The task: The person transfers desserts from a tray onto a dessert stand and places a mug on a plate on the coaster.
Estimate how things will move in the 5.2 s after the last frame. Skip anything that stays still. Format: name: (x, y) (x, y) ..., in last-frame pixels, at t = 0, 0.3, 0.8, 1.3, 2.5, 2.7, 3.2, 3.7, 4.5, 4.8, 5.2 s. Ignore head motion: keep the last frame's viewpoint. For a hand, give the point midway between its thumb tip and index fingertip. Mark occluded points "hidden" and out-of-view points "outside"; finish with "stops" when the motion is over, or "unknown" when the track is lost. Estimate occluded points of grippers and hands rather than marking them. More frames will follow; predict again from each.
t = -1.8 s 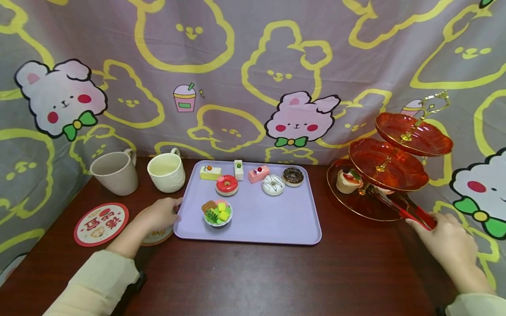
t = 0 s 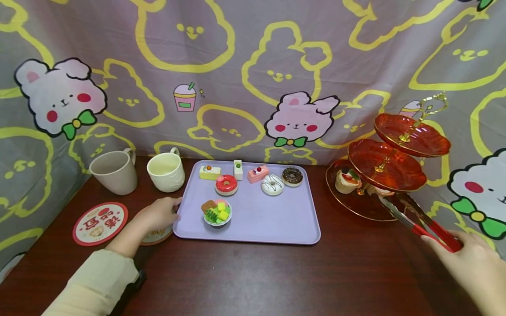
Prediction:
red-handled metal tongs: (421, 223) (419, 226) (403, 225) (372, 218) (286, 219) (276, 221) (264, 223) (254, 223) (249, 222) stops
right hand: (442, 238) (441, 241) (425, 243) (389, 232) (303, 227) (294, 230) (283, 232) (272, 230) (267, 229) stops

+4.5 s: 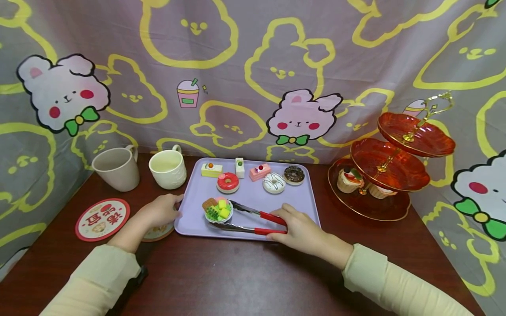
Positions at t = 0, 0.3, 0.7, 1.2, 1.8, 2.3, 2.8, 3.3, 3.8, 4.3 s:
red-handled metal tongs: (250, 220) (248, 219) (248, 219) (253, 218) (269, 215) (291, 210) (311, 204) (331, 204) (355, 208) (370, 213)
fruit-topped dessert in white cup: (217, 211) (216, 210) (216, 210) (222, 208) (236, 201) (258, 192) (277, 183) (297, 180) (324, 182) (340, 185)
right hand: (268, 227) (265, 226) (266, 226) (270, 225) (284, 223) (308, 219) (327, 214) (345, 216) (372, 220) (387, 227)

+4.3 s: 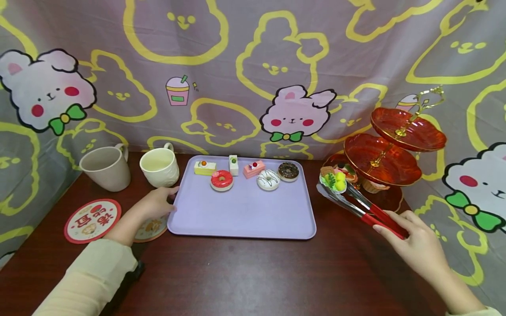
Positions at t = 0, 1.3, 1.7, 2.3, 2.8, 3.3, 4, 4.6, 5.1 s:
red-handled metal tongs: (364, 208) (390, 216) (394, 216) (396, 216) (396, 215) (398, 214) (399, 214) (406, 216) (415, 221)
fruit-topped dessert in white cup: (334, 181) (361, 188) (365, 189) (367, 191) stops
right hand: (380, 221) (407, 229) (411, 230) (414, 229) (414, 227) (417, 226) (420, 227) (424, 231) (436, 234)

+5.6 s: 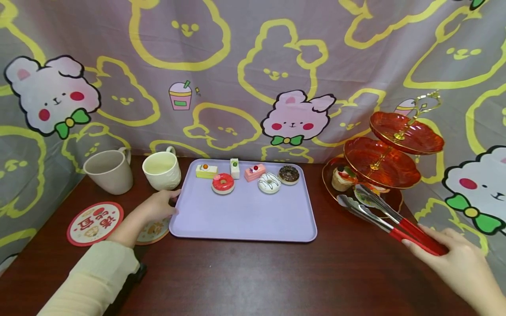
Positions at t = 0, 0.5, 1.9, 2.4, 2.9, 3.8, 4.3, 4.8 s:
red-handled metal tongs: (395, 222) (356, 208) (261, 184) (250, 185) (247, 186) stops
right hand: (416, 239) (373, 225) (279, 193) (268, 192) (265, 194) stops

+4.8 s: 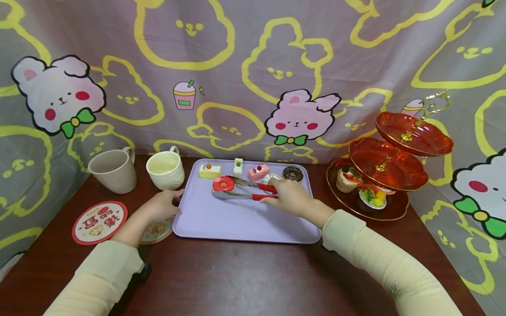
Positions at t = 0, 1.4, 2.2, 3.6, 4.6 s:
red-handled metal tongs: (248, 190) (293, 179) (346, 164) (400, 168) (397, 171)
red glazed donut: (224, 185) (259, 165) (311, 145) (367, 147) (366, 154)
right hand: (265, 195) (311, 183) (368, 174) (420, 181) (418, 184)

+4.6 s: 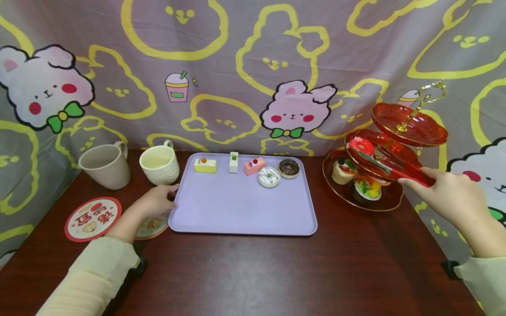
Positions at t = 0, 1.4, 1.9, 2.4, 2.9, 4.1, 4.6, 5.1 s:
red-handled metal tongs: (392, 164) (397, 164) (385, 160) (361, 163) (330, 176) (297, 188) (293, 186) (292, 186)
right hand: (413, 176) (415, 179) (405, 176) (380, 174) (348, 186) (315, 195) (311, 193) (311, 194)

